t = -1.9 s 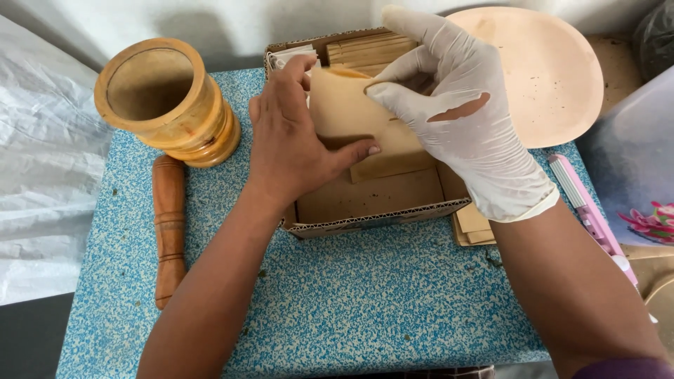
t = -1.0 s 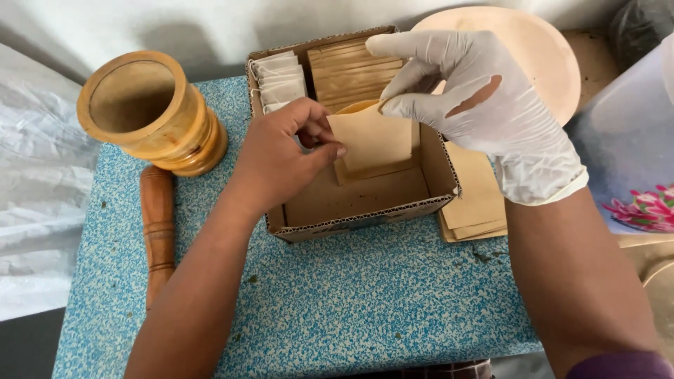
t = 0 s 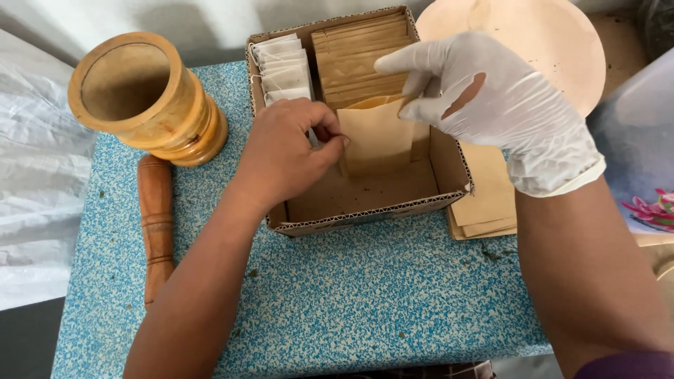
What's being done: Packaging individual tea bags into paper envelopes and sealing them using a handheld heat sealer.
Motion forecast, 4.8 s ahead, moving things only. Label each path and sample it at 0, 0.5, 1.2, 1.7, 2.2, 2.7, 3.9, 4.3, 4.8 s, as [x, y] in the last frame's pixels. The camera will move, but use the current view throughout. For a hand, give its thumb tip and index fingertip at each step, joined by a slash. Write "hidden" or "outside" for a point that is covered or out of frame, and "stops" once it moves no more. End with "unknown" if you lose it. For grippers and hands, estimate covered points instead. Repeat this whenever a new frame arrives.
brown paper envelope: [376, 134] [358, 138] [356, 150] [360, 141] [369, 127] stops
left hand: [341, 140]/[335, 142] [342, 136]/[329, 135] [343, 144]/[330, 142] [343, 138]/[326, 140] [348, 126]/[320, 133] [346, 133]/[326, 112] [371, 175]/[341, 59] stops
right hand: [415, 104]/[379, 68] [381, 109]/[353, 59] [369, 143]/[332, 79] [378, 112]/[346, 49] [407, 102]/[386, 100] [406, 116]/[401, 115] [386, 141]/[363, 69] [394, 130]/[372, 60] [391, 135]/[371, 68]

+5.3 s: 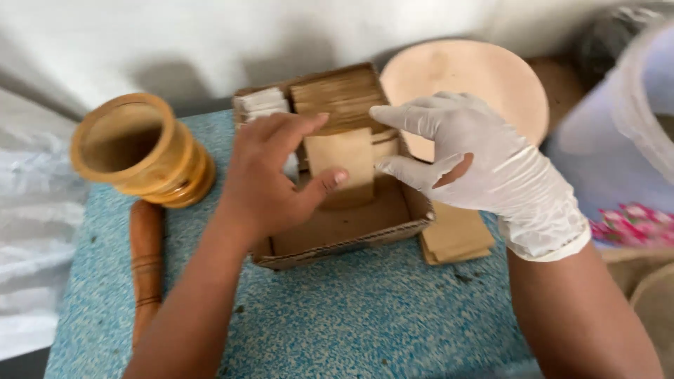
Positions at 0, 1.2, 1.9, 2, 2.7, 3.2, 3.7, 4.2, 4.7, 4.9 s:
pink handheld heat sealer: hidden [560, 229] [584, 235] [580, 230] [539, 165] [387, 106] [356, 118] [364, 143] [356, 135] [349, 133]
left hand: [342, 175]/[325, 118] [512, 247]/[544, 203] [524, 228]/[545, 202] [525, 231]/[546, 202] [485, 188]/[525, 133] [327, 154]/[294, 94] [320, 162]/[306, 156] [311, 156]/[297, 167] [315, 160]/[302, 165] [318, 164]/[308, 166]
right hand: [386, 163]/[376, 111] [534, 257]/[547, 225] [567, 245]/[570, 203] [556, 240]/[574, 201] [517, 186]/[543, 131] [396, 125]/[397, 87] [360, 135]/[361, 97] [366, 159]/[359, 126] [357, 135]/[351, 130] [354, 134]/[352, 139]

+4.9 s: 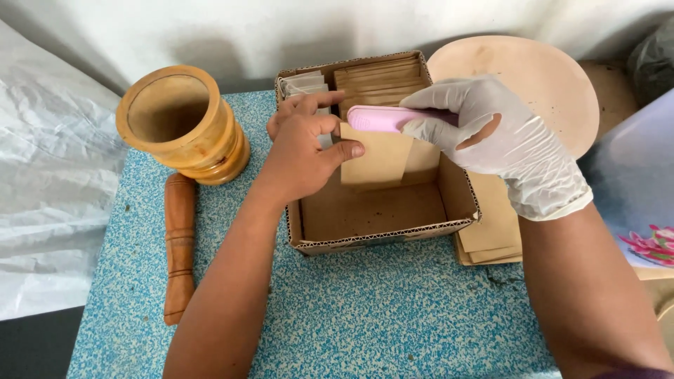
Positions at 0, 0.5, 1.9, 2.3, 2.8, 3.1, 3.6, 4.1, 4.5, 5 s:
brown paper envelope: [378, 154] [372, 156] [357, 143] [360, 148] [367, 159] [366, 154] [365, 155] [374, 144] [393, 137] [384, 130]
pink handheld heat sealer: [406, 119] [398, 125] [375, 107] [383, 115] [383, 119] [376, 126] [380, 125] [395, 104] [415, 100] [407, 92]
left hand: [363, 149]/[352, 151] [355, 147]/[344, 143] [341, 138]/[328, 137] [346, 141]/[336, 141] [373, 144]/[368, 89] [377, 146]/[374, 108] [374, 146]/[378, 99] [379, 156]/[331, 62] [362, 166]/[356, 98] [376, 142]/[342, 63]
right hand: [408, 120]/[403, 126] [392, 128]/[406, 138] [379, 104]/[373, 119] [386, 111]/[387, 134] [393, 115]/[381, 121] [390, 124]/[377, 129] [389, 123]/[373, 120] [398, 103]/[387, 102] [417, 94]/[402, 98] [411, 88]/[398, 85]

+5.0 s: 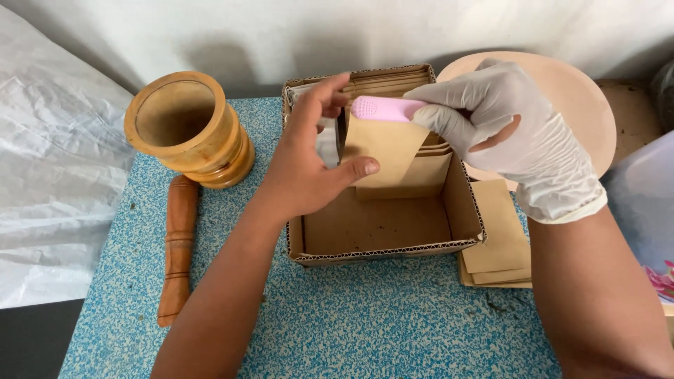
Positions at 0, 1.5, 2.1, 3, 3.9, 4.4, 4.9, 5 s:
brown paper envelope: [385, 148] [354, 181] [352, 163] [359, 174] [348, 178] [340, 180] [338, 173] [339, 172]
pink handheld heat sealer: [411, 111] [378, 143] [378, 136] [379, 134] [368, 138] [363, 136] [356, 121] [355, 119]
left hand: [376, 161]/[346, 79] [350, 171]/[354, 125] [385, 156]/[355, 123] [369, 159]/[351, 104] [365, 156]/[369, 122] [337, 117]/[355, 133] [314, 101]/[331, 123] [320, 104]/[328, 124]
right hand: [415, 108]/[403, 103] [387, 140]/[369, 136] [387, 133]/[373, 131] [382, 133]/[375, 144] [367, 140]/[367, 148] [360, 135]/[392, 153] [398, 112]/[339, 87] [401, 114]/[345, 86]

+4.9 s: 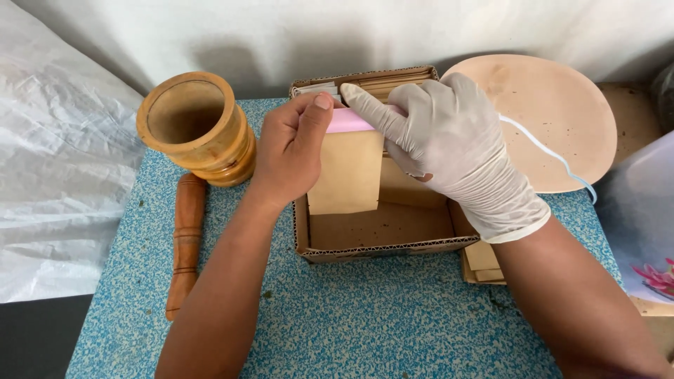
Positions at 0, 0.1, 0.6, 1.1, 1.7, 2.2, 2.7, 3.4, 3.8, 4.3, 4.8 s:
brown paper envelope: [345, 169] [346, 169] [346, 173] [350, 158] [345, 171] [352, 180] [356, 159] [367, 178] [378, 179] [389, 171] [384, 167]
pink handheld heat sealer: [363, 119] [363, 117] [363, 129] [364, 132] [363, 131] [367, 146] [392, 115] [412, 94] [419, 95] [412, 106] [405, 119]
left hand: [324, 99]/[339, 121] [330, 102]/[336, 122] [360, 143]/[350, 120] [365, 148]/[359, 121] [363, 149]/[358, 119] [346, 174]/[352, 128] [353, 155]/[353, 126] [364, 169]/[355, 113] [373, 202]/[360, 149] [378, 187]/[373, 118] [361, 189]/[335, 109]
right hand: [404, 111]/[348, 86] [407, 113]/[353, 85] [393, 131]/[363, 97] [369, 145]/[355, 100] [355, 155]/[353, 103] [371, 154]/[359, 121] [389, 142]/[379, 88] [449, 113]/[438, 106] [441, 111]/[424, 85] [439, 127]/[410, 93] [426, 149]/[395, 86]

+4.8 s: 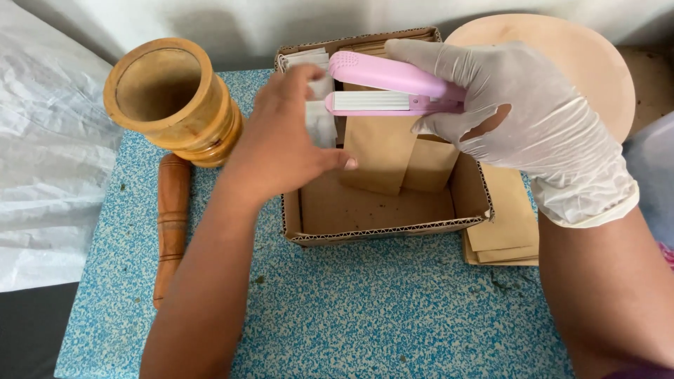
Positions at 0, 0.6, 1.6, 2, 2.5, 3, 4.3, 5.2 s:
brown paper envelope: [377, 154] [377, 154] [377, 154] [377, 154] [377, 154] [377, 154] [406, 150] [392, 179]
pink handheld heat sealer: [403, 86] [378, 92] [634, 231] [609, 248] [604, 233] [591, 211] stops
left hand: [355, 169]/[325, 78] [336, 97]/[336, 71] [603, 225]/[641, 186] [587, 233]/[598, 212] [577, 227]/[594, 208] [558, 189]/[592, 150] [368, 159]/[369, 151] [377, 195]/[361, 154]
right hand: [427, 122]/[392, 47] [402, 109]/[393, 67] [606, 253]/outside [580, 271]/[647, 228] [583, 261]/[640, 224] [587, 213]/[627, 178] [419, 134]/[423, 94] [419, 188]/[428, 118]

